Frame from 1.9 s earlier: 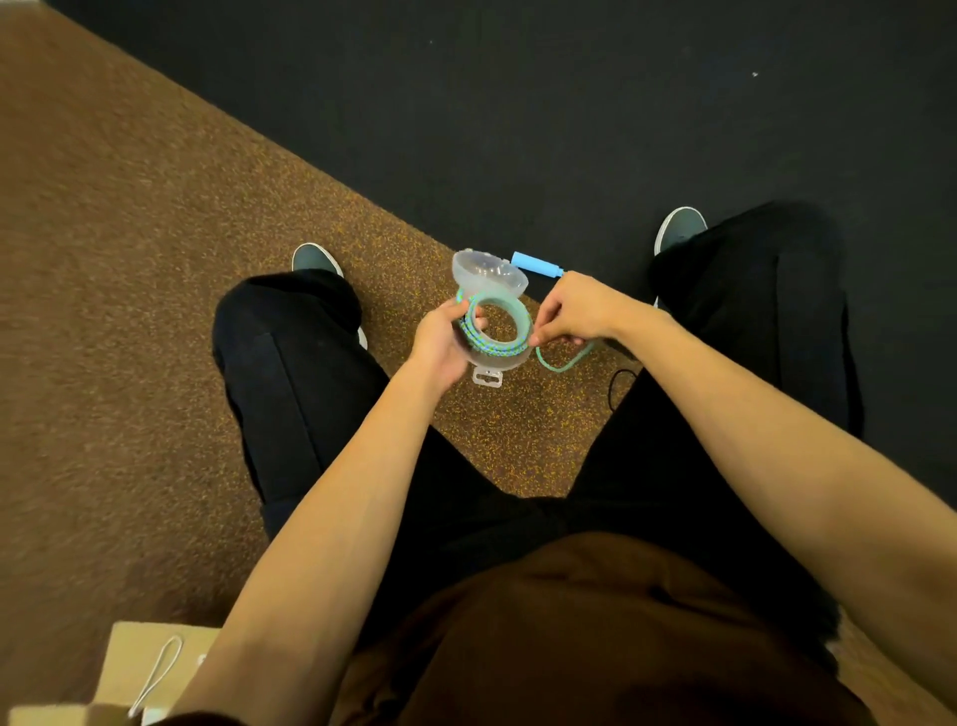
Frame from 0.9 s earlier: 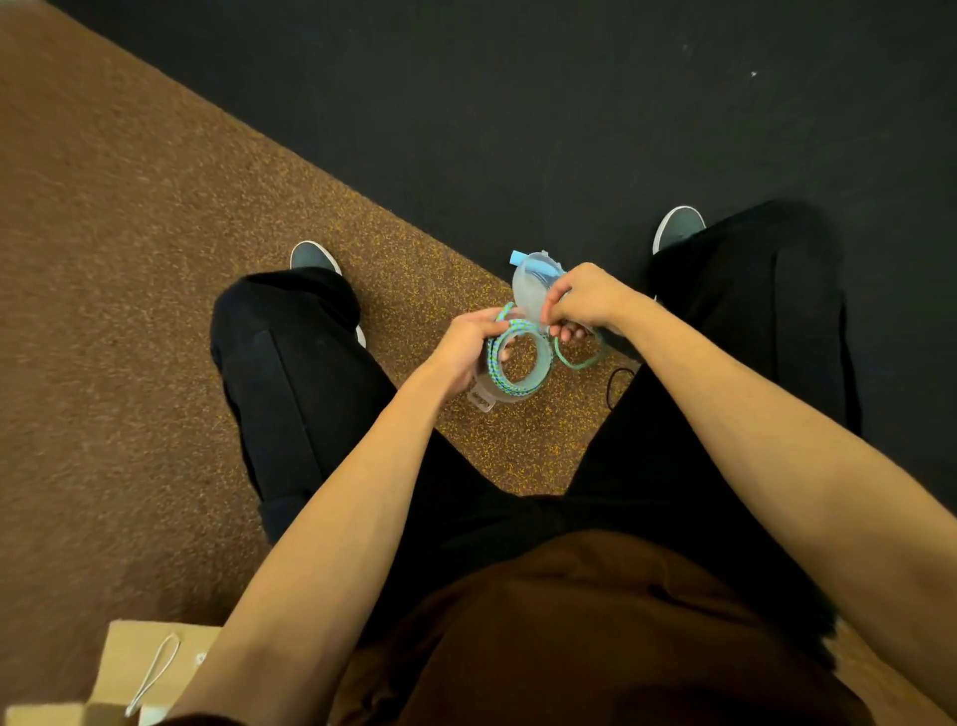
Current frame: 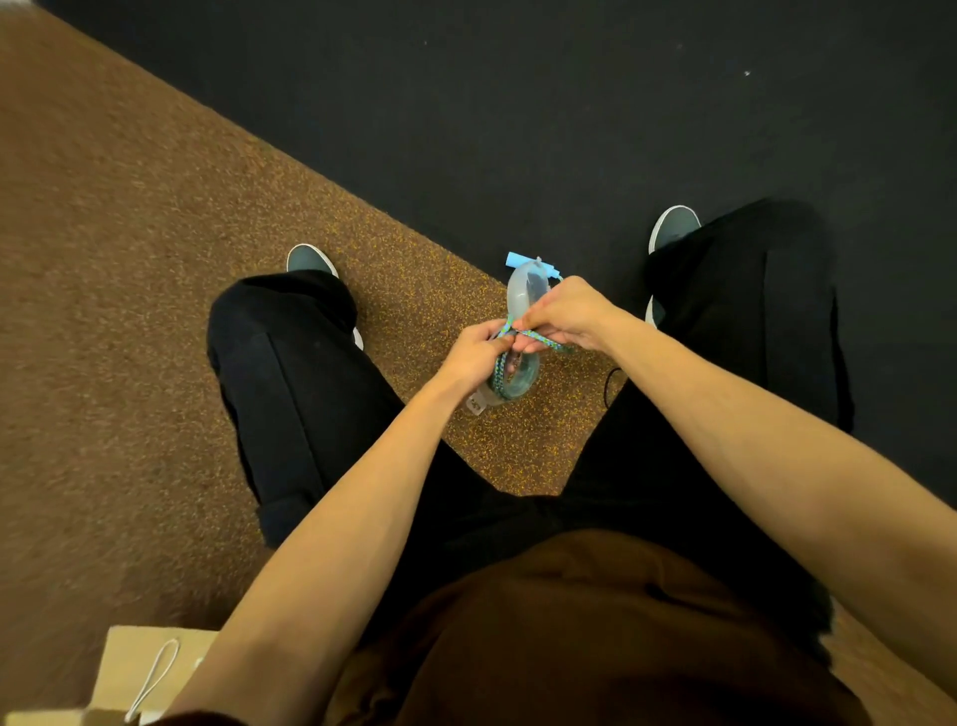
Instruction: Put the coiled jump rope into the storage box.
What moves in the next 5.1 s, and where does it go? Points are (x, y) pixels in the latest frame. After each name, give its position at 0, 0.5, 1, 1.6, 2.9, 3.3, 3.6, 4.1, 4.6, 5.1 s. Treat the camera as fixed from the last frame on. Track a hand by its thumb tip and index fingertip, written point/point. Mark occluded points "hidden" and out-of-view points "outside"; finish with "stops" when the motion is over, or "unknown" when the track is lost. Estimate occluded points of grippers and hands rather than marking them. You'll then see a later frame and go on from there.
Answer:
clear round plastic storage box with hinged lid: (513, 356) (498, 344) (484, 334) (481, 328) (480, 319) (488, 317) (497, 328) (484, 326) (486, 316) (505, 323)
teal jump rope with blue handles: (516, 364) (502, 355) (488, 347) (486, 337) (486, 323) (491, 321) (499, 331) (487, 328) (489, 319) (505, 331)
left hand: (510, 340)/(524, 338) (493, 336)/(509, 331) (471, 324)/(488, 321) (464, 318)/(482, 314) (464, 309)/(469, 313) (469, 304)/(480, 303) (477, 313)/(492, 316) (460, 311)/(478, 307) (462, 303)/(475, 302) (480, 309)/(492, 303)
right hand: (518, 332)/(521, 334) (507, 333)/(490, 326) (495, 348)/(473, 314) (490, 339)/(478, 333) (492, 340)/(509, 349) (508, 336)/(526, 342) (519, 342)/(535, 342) (511, 328)/(518, 327) (514, 345)/(526, 347) (545, 353)/(546, 349)

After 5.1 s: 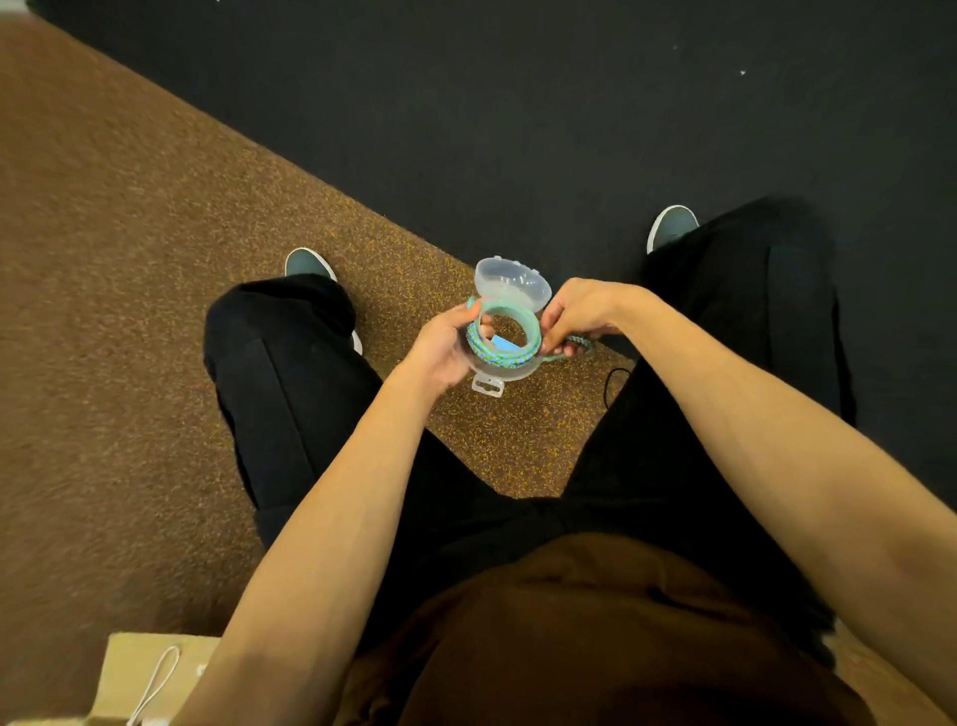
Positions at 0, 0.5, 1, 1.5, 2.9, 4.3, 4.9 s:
clear round plastic storage box with hinged lid: (504, 326) (508, 330) (521, 361) (520, 359) (502, 361) (483, 325) (483, 323)
teal jump rope with blue handles: (504, 334) (510, 342) (521, 375) (517, 374) (505, 373) (486, 333) (489, 327)
left hand: (479, 312)/(491, 306) (494, 318)/(505, 304) (515, 352)/(527, 337) (515, 354)/(525, 334) (496, 345)/(511, 347) (469, 321)/(479, 317) (455, 317)/(470, 311)
right hand: (545, 356)/(545, 351) (552, 341)/(551, 343) (562, 378)/(565, 367) (546, 354)/(551, 363) (509, 357)/(514, 365) (488, 345)/(508, 345) (492, 340)/(509, 342)

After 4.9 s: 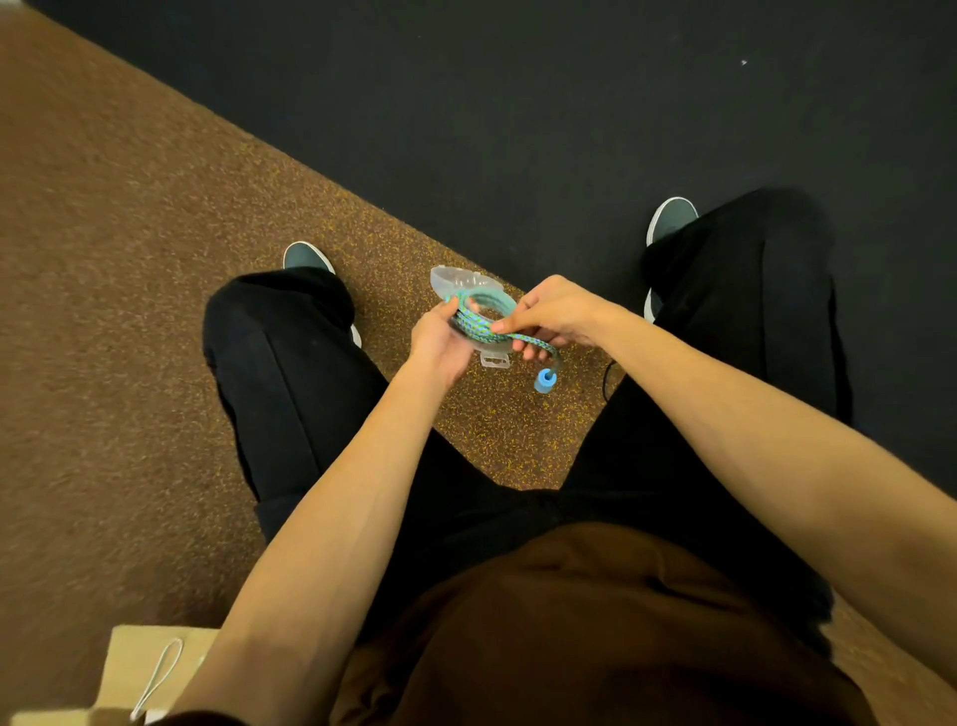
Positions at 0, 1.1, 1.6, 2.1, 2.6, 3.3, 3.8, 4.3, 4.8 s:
clear round plastic storage box with hinged lid: (481, 316) (483, 303) (481, 300) (503, 319) (507, 329) (490, 330) (492, 324) (502, 318) (517, 312)
teal jump rope with blue handles: (487, 319) (485, 303) (482, 300) (503, 327) (507, 342) (490, 332) (494, 323) (502, 316) (520, 314)
left hand: (453, 309)/(468, 303) (454, 297)/(472, 293) (451, 292)/(464, 284) (478, 305)/(494, 297) (493, 318)/(511, 305) (463, 312)/(478, 312) (463, 304)/(478, 304) (468, 309)/(484, 303) (478, 304)/(485, 308)
right hand: (490, 332)/(507, 334) (515, 325)/(518, 326) (521, 324)/(532, 325) (540, 355)/(554, 345) (548, 347)/(560, 343) (541, 322)/(526, 315) (538, 306)/(517, 307) (525, 296)/(519, 294) (526, 281)/(514, 286)

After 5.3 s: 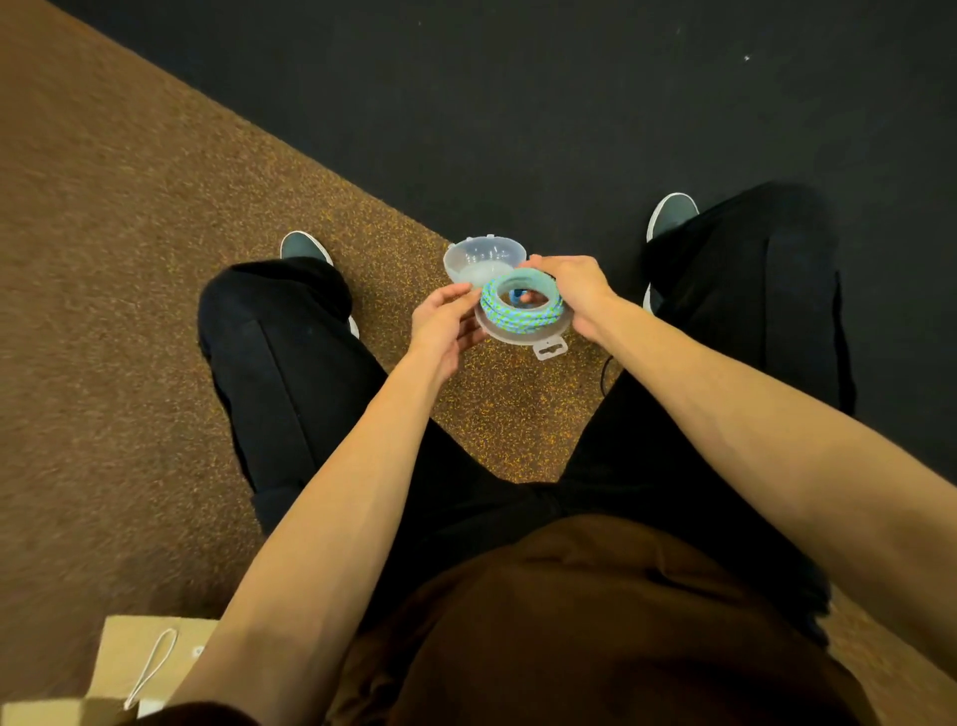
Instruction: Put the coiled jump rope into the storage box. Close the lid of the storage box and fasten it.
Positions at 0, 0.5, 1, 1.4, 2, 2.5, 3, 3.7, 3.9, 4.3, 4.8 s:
clear round plastic storage box with hinged lid: (517, 301) (512, 301) (511, 293) (516, 295) (516, 295) (509, 319) (511, 334) (505, 355) (503, 345) (503, 322) (522, 320)
teal jump rope with blue handles: (522, 302) (515, 304) (519, 305) (519, 306) (517, 302) (511, 328) (511, 337) (506, 352) (504, 344) (503, 326) (522, 326)
left hand: (480, 295)/(474, 291) (473, 290)/(476, 289) (478, 285)/(473, 266) (476, 294)/(472, 268) (476, 291)/(472, 267) (475, 274)/(484, 288) (503, 302)/(506, 297) (518, 326)/(510, 306) (511, 317)/(503, 296) (489, 298)/(484, 287) (496, 292)/(498, 314)
right hand: (523, 266)/(520, 273) (515, 263)/(511, 277) (517, 267)/(513, 276) (535, 266)/(518, 280) (535, 266)/(523, 274) (518, 266)/(510, 273) (530, 293)/(522, 283) (530, 315)/(522, 299) (524, 303)/(524, 287) (505, 279)/(511, 267) (510, 299)/(504, 272)

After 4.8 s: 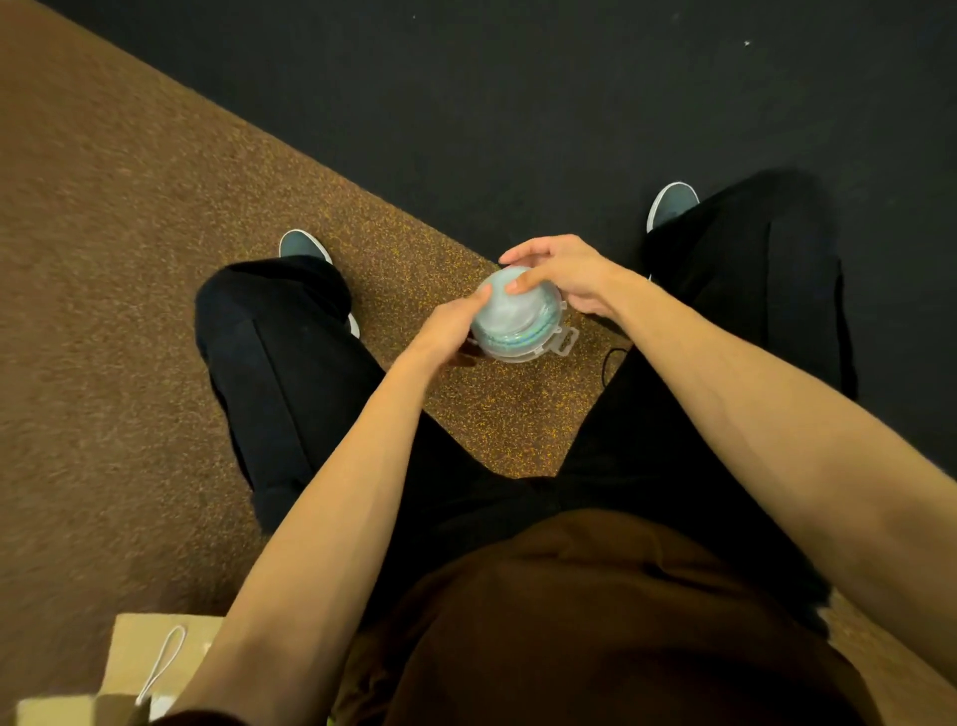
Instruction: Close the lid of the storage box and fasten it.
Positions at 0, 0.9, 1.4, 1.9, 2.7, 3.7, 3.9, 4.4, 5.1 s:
clear round plastic storage box with hinged lid: (519, 314) (502, 282) (504, 261) (517, 253) (522, 251) (532, 265) (530, 260) (520, 267) (460, 258)
teal jump rope with blue handles: (519, 320) (501, 294) (504, 276) (517, 268) (522, 266) (532, 280) (531, 274) (523, 282) (469, 268)
left hand: (492, 286)/(496, 308) (468, 268)/(469, 281) (474, 272)/(469, 292) (494, 277)/(478, 276) (489, 283)/(491, 286) (508, 306)/(509, 326) (498, 293)/(507, 306) (507, 273)/(507, 290) (456, 257)/(455, 272)
right hand: (507, 293)/(500, 266) (519, 242)/(522, 257) (502, 252)/(500, 255) (517, 232)/(521, 238) (532, 221)/(533, 224) (546, 215)/(541, 230) (544, 208)/(542, 233) (527, 220)/(529, 236) (509, 271)/(508, 288)

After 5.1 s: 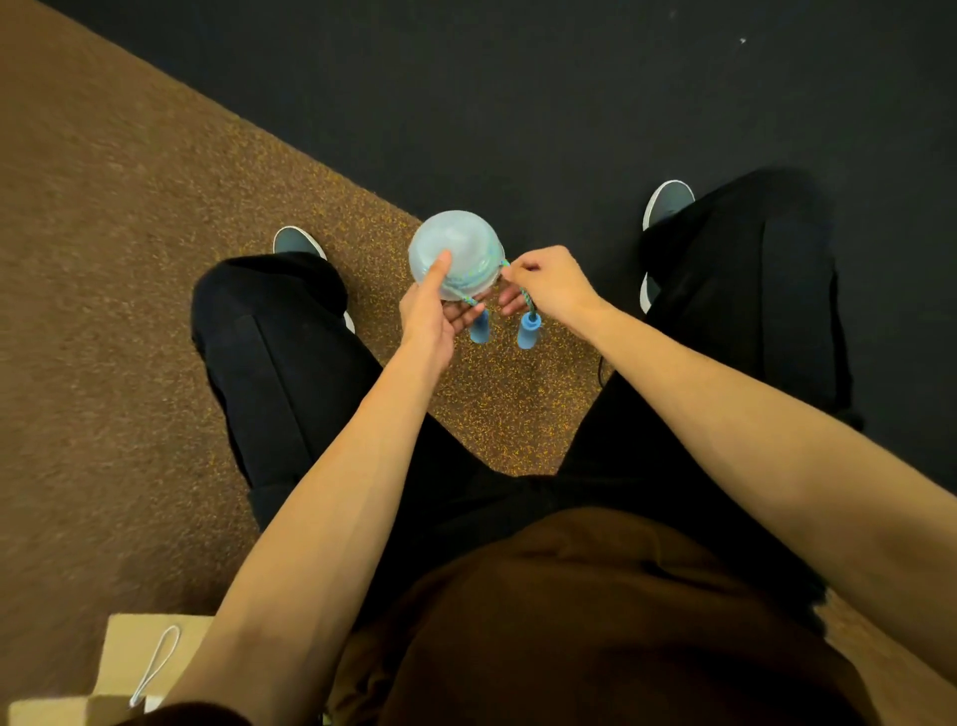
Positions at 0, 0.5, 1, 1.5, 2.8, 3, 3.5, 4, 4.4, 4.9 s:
clear round plastic storage box with hinged lid: (456, 256) (460, 264) (462, 253) (471, 262) (499, 309) (501, 306) (478, 286) (463, 271) (455, 270) (437, 264)
teal jump rope with blue handles: (465, 266) (467, 274) (467, 265) (476, 271) (501, 321) (503, 318) (483, 298) (468, 283) (463, 280) (445, 275)
left hand: (452, 255)/(451, 270) (456, 262)/(455, 274) (458, 257)/(456, 264) (472, 266)/(463, 271) (484, 266)/(492, 273) (492, 268)/(493, 274) (457, 244)/(468, 258) (423, 236)/(440, 250) (418, 234)/(433, 250) (396, 238)/(416, 238)
right hand: (505, 269)/(504, 287) (511, 274)/(510, 280) (518, 268)/(510, 271) (497, 255)/(507, 285) (488, 261)/(487, 277) (490, 257)/(486, 271) (475, 293)/(469, 287) (475, 346)/(473, 350) (474, 342)/(474, 359) (474, 333)/(479, 359)

